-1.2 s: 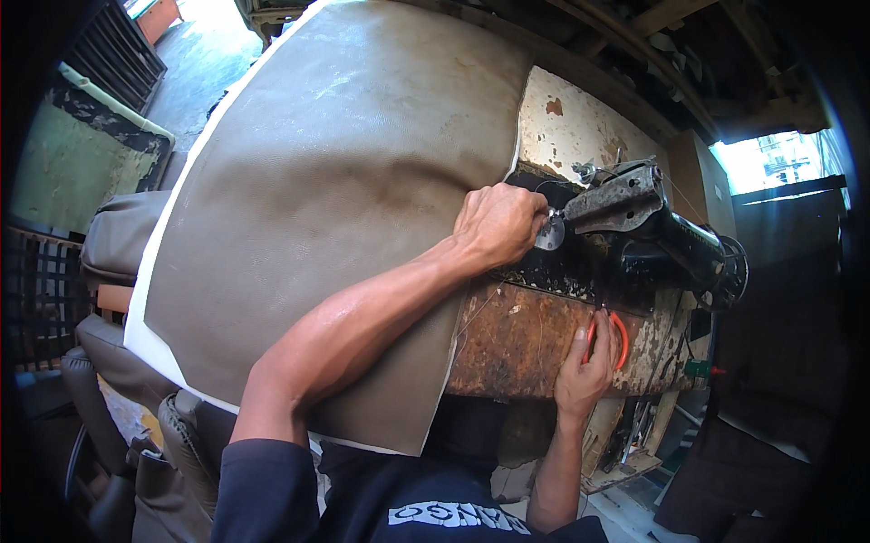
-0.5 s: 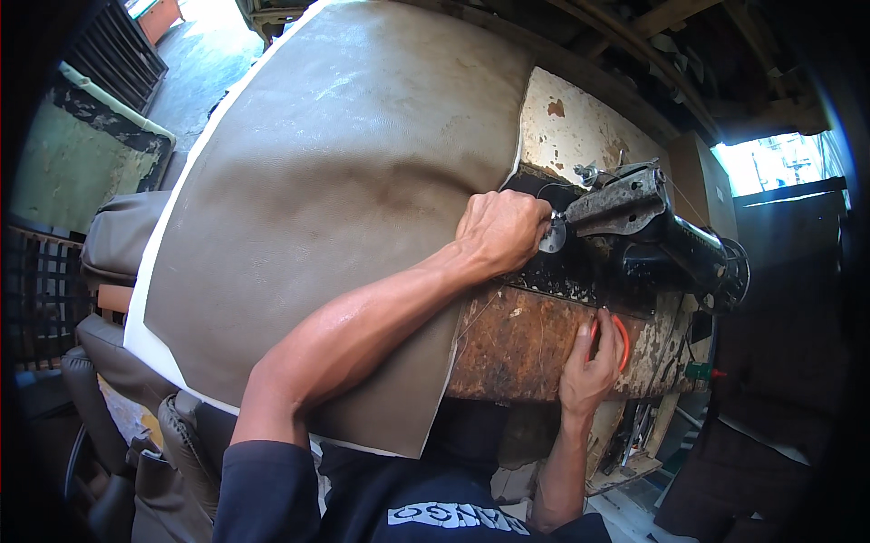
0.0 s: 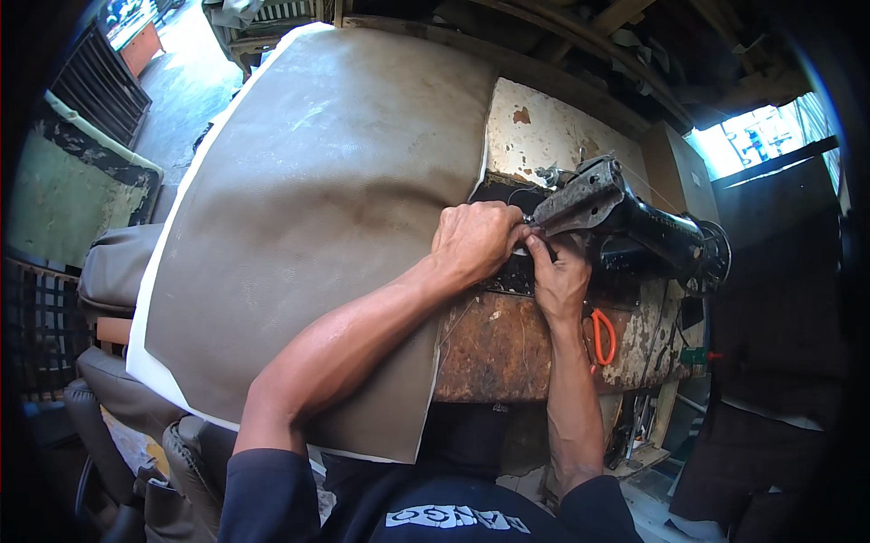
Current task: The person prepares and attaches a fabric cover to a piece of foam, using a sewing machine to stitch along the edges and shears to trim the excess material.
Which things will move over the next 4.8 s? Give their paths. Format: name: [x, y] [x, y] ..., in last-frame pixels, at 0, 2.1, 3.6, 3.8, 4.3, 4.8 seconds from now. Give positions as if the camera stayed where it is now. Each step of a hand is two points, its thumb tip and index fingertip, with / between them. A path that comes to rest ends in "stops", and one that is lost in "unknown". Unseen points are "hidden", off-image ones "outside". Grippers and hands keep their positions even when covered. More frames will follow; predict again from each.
brown vinyl cover on white foam: [315, 228] [315, 228] [359, 234] [365, 231] stops
left hand: [520, 231]/[511, 223] [498, 285]/[505, 278] [486, 251]/[491, 204] [489, 275]/[499, 229] stops
right hand: [532, 238]/[539, 230] [731, 252]/[711, 246] [648, 286]/[651, 271] [721, 278]/[723, 267] [723, 228]/[723, 227] [524, 243]/[525, 229]

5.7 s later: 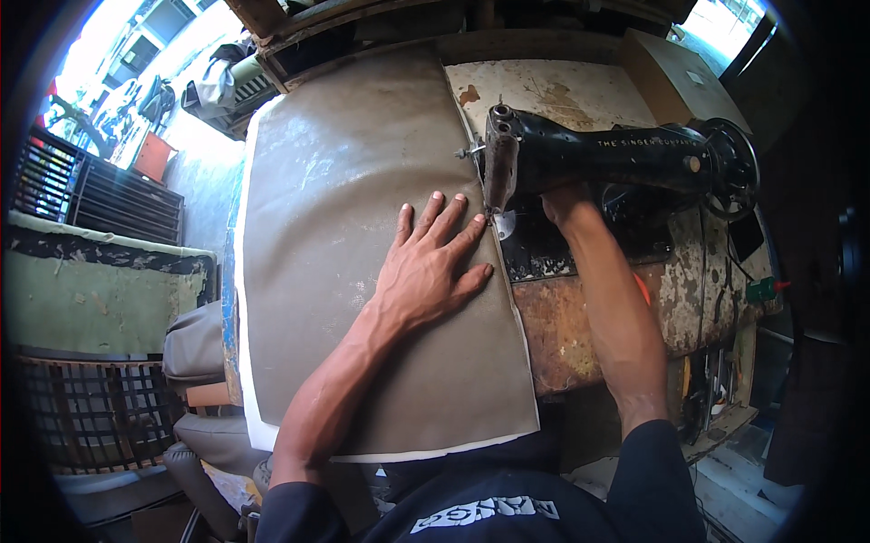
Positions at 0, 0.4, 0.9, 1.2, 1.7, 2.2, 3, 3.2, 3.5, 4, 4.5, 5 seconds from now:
brown vinyl cover on white foam: [370, 255] [370, 245] [366, 224] [363, 215] [363, 203] [365, 185] [355, 160] [354, 154] [353, 152] [351, 147] [347, 146] [344, 171]
left hand: [482, 267]/[478, 214] [480, 259]/[473, 205] [475, 245]/[469, 193] [482, 308]/[481, 241] [476, 270]/[477, 209] unknown
right hand: [516, 139]/[514, 119] [517, 255]/[516, 232] [490, 348]/[496, 307] [490, 348]/[497, 304] [492, 360]/[503, 315] [490, 356]/[500, 308] [493, 326]/[505, 280] [496, 327]/[508, 282] [498, 325]/[508, 284] [501, 324]/[509, 287] [500, 323]/[507, 287] [540, 135]/[493, 132]

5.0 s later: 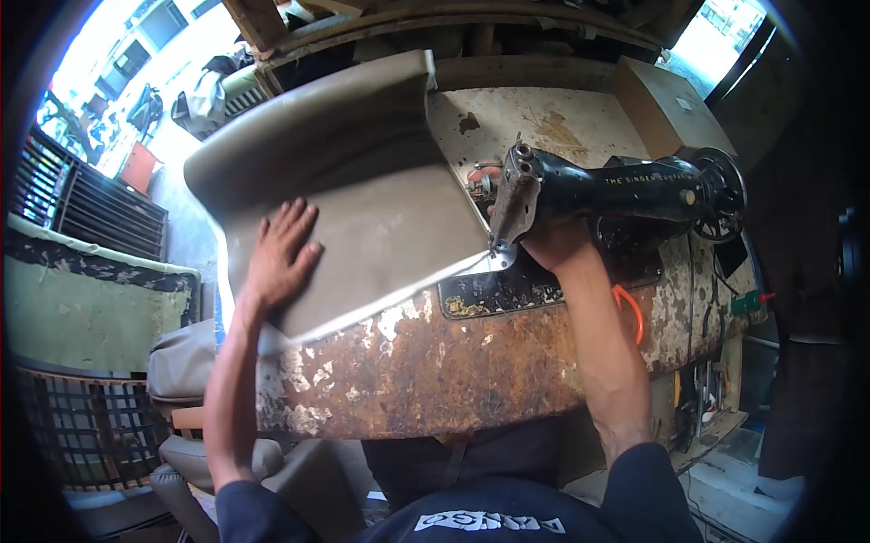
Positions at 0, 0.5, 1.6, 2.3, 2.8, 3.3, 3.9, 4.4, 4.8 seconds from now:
brown vinyl cover on white foam: [347, 193] [345, 406] [371, 395] [368, 395] [363, 379] [379, 365] [377, 369] [375, 367] [372, 362]
green bottle with red nozzle: [748, 303] [748, 303] [748, 303] [748, 303] [758, 295] [766, 288] [535, 270] [549, 275] [725, 328]
left hand: [322, 248]/[314, 209] [448, 338]/[440, 303] [479, 298]/[488, 251] [481, 294]/[489, 245] [289, 322]/[272, 292] [222, 375]/[212, 358] [222, 375]/[215, 355] [223, 372]/[213, 354] [229, 368]/[212, 345]
right hand: [549, 169]/[503, 164] [533, 227]/[523, 222] [602, 245]/[591, 236] [700, 274]/[711, 257] [742, 260]/[773, 271] [753, 280]/[765, 288] [525, 283]/[543, 263] [538, 292]/[559, 262] [718, 349]/[725, 324]

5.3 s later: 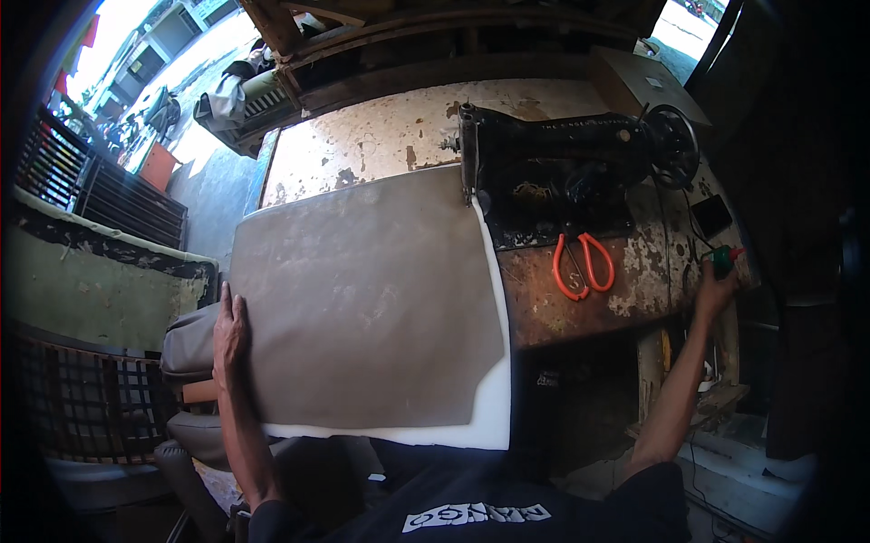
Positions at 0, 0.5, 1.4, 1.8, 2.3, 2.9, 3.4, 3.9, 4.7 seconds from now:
brown vinyl cover on white foam: [364, 305] [359, 279] [356, 235] [358, 222] [358, 206] [351, 200] [361, 235] [388, 315] [369, 270]
green bottle with red nozzle: [723, 259] [705, 245] stops
left hand: [237, 296]/[224, 283] [236, 271]/[224, 261] [244, 226]/[232, 219] [243, 218]/[232, 214] [247, 204]/[237, 202] [246, 199]/[238, 198] [267, 261]/[268, 236] [345, 288]/[338, 258] unknown
right hand: [706, 255]/[725, 257] [690, 252]/[715, 245] [464, 340]/[471, 305] [471, 317]/[475, 283] [468, 304]/[473, 266] [468, 296]/[472, 256] [506, 137]/[478, 143] [494, 153]/[492, 126] [438, 334]/[445, 293]

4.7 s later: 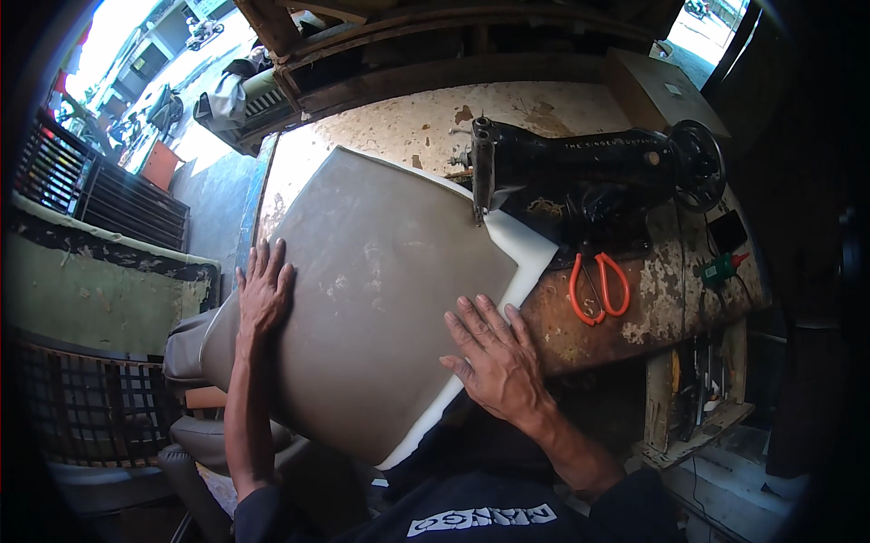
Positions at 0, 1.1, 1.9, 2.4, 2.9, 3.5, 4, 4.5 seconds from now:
brown vinyl cover on white foam: [374, 292] [374, 228] [385, 202] [379, 207] [352, 261] [372, 318] [392, 324] [378, 327]
right hand: [446, 360]/[453, 316] [412, 333]/[424, 288] [397, 319]/[414, 267] [397, 318]/[416, 265] [531, 202]/[513, 209] [474, 413]/[499, 396] [521, 134]/[511, 138] [448, 439]/[458, 416]

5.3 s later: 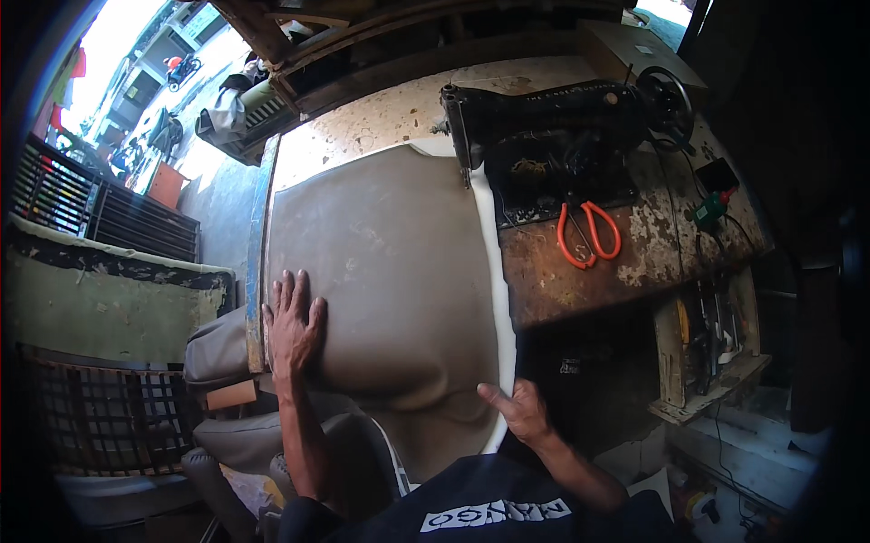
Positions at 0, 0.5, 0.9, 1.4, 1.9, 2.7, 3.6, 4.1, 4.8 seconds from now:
brown vinyl cover on white foam: [387, 288] [387, 273] [389, 268] [391, 262] [386, 255] [385, 246] [390, 222] [387, 213] [387, 202]
left hand: [319, 301]/[299, 273] [320, 277]/[300, 251] [321, 257]/[301, 233] unknown
right hand: [481, 382]/[491, 405] [481, 364]/[483, 374] [486, 356]/[496, 380] [482, 357]/[491, 372] [484, 362]/[486, 370] [499, 362]/[500, 372] [504, 340]/[500, 354] [493, 336]/[503, 361] [487, 328]/[492, 293]

